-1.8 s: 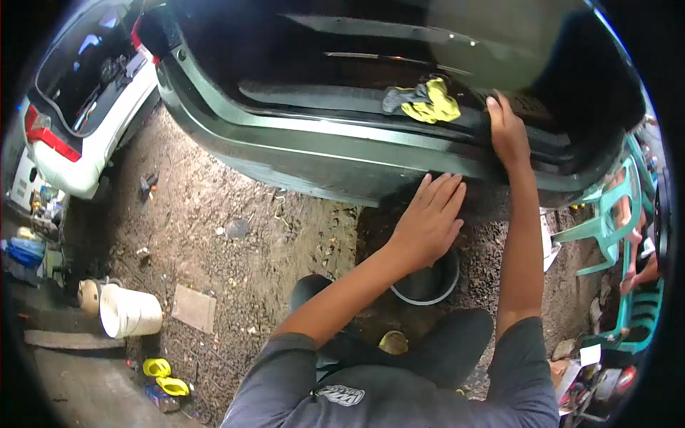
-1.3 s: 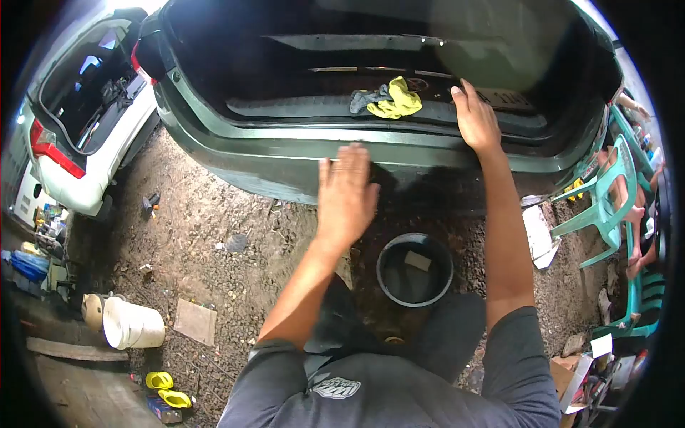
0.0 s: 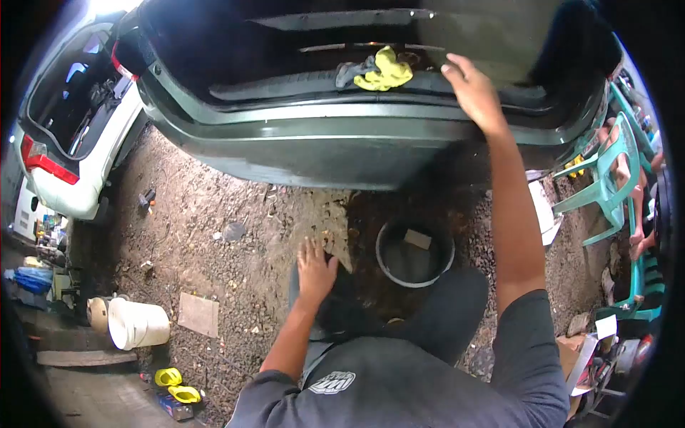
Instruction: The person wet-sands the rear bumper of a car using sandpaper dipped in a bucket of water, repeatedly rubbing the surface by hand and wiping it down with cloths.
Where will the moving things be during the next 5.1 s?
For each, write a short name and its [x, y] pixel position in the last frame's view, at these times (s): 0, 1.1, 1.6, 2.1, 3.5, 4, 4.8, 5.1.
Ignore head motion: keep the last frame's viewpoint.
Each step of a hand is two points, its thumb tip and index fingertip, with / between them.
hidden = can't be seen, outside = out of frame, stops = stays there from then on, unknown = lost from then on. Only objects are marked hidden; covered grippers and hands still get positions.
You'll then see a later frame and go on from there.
left hand: [334, 258]/[318, 239] [326, 68]/[343, 58] [321, 62]/[338, 52] [319, 63]/[337, 55] [323, 59]/[326, 45] stops
right hand: [447, 67]/[453, 58] [396, 262]/[401, 254] [396, 233]/[401, 229] [467, 185]/[464, 183] [482, 183]/[487, 186] [528, 198]/[521, 180] [491, 203]/[487, 190] [495, 202]/[491, 192]

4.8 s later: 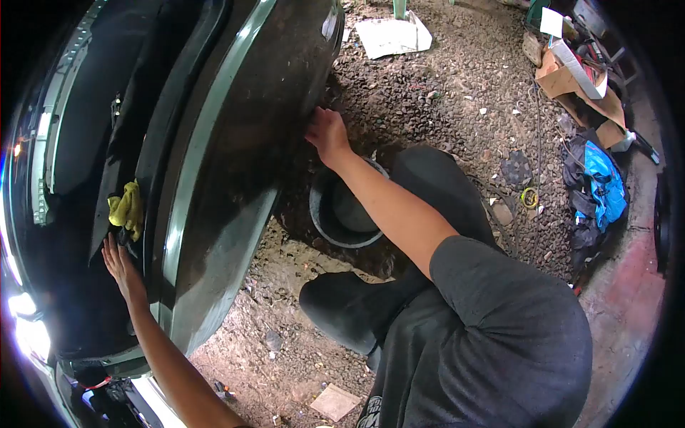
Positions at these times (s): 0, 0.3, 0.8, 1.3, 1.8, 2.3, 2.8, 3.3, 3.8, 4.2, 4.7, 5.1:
dark gray sandpaper piece: hidden hidden hidden hidden hidden hidden hidden hidden [330, 176] [327, 99] [319, 105] [308, 135]
right hand: [324, 108]/[307, 107] [329, 100]/[317, 100] [322, 118]/[311, 113] [329, 108]/[317, 107] [318, 117]/[311, 110] [336, 211]/[335, 200] [353, 210]/[352, 204] [356, 197]/[353, 189] [326, 157]/[328, 158] [322, 99]/[323, 82] [321, 106]/[324, 81] [308, 137]/[311, 109]

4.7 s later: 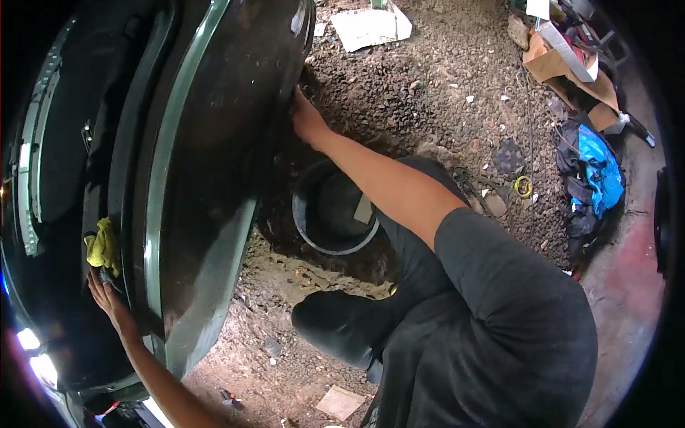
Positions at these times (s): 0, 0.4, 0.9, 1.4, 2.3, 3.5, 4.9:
dark gray sandpaper piece: [292, 109] [282, 143] [305, 124] [293, 132] [294, 116] [293, 116] [305, 106]
right hand: [293, 110]/[296, 82] [282, 146]/[283, 114] [305, 110]/[306, 106] [294, 106]/[291, 110] [296, 93]/[291, 96] [295, 95]/[293, 98] [304, 100]/[306, 96]

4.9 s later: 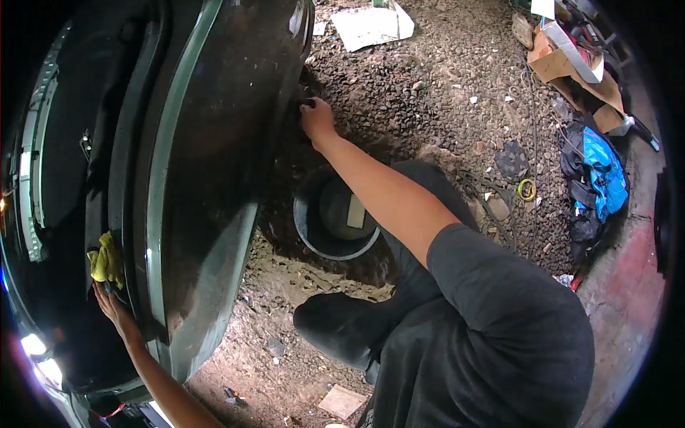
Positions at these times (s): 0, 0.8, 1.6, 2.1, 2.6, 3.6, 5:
dark gray sandpaper piece: [304, 111] [295, 122] [298, 121] [284, 148] [297, 108] [281, 157] [294, 121]
right hand: [303, 105]/[305, 101] [297, 109]/[294, 103] [298, 106]/[295, 100] [289, 143]/[283, 128] [298, 102]/[296, 91] [286, 146]/[285, 134] [295, 94]/[289, 100]

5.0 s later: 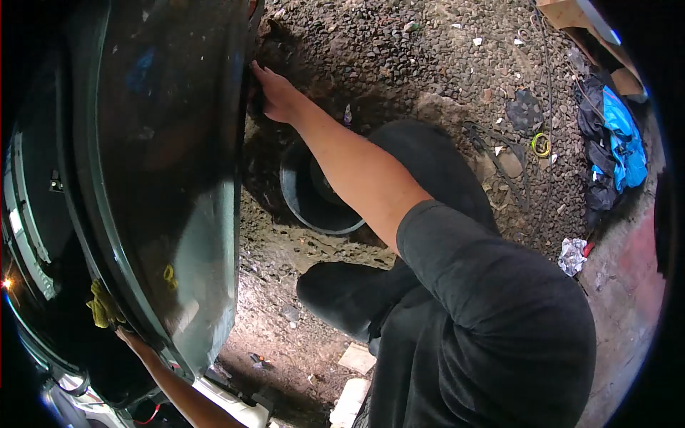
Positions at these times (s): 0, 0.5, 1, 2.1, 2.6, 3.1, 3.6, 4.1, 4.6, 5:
dark gray sandpaper piece: [256, 96] [255, 130] [268, 81] [252, 145] [297, 196] [321, 239] stops
right hand: [250, 66]/[245, 73] [249, 99]/[245, 110] [269, 80]/[272, 63] [246, 142]/[244, 110] [279, 193]/[279, 168] [326, 244]/[320, 233] stops

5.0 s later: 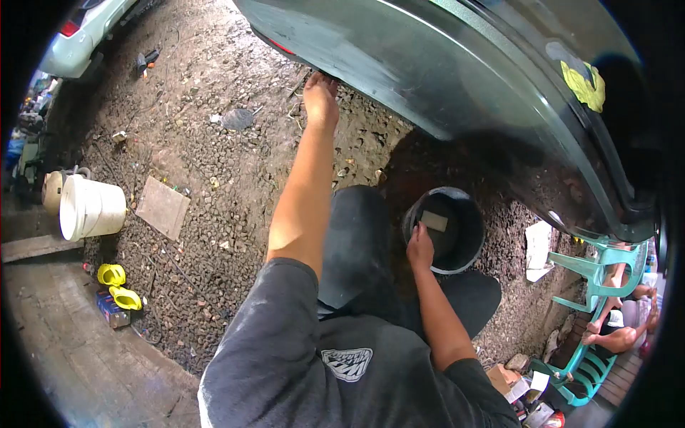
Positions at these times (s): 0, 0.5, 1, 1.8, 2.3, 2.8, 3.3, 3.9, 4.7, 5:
yellow and gray cloth: [580, 81] [580, 81] [580, 81] [580, 81] [580, 81] [580, 81] [580, 81] [580, 81] [414, 174] [379, 164]
dark gray sandpaper piece: [414, 224] [416, 222] [433, 216] [359, 117] [367, 103] [361, 100] [368, 105] hidden hidden hidden
left hand: [325, 77]/[324, 66] [358, 103]/[350, 87] [355, 106]/[351, 93] [356, 113]/[357, 108] [370, 106]/[347, 92] [374, 111]/[350, 91] [377, 116]/[353, 92] [456, 227]/[443, 193] [396, 172]/[430, 153] [362, 148]/[381, 139]
right hand: [417, 228]/[420, 222] [418, 227]/[419, 222] [435, 219]/[442, 214] [407, 213]/[429, 205] [392, 222]/[420, 210] [393, 224]/[420, 211] [392, 224]/[419, 210] [581, 187]/[609, 173] [449, 183]/[462, 133] [618, 114]/[626, 112]

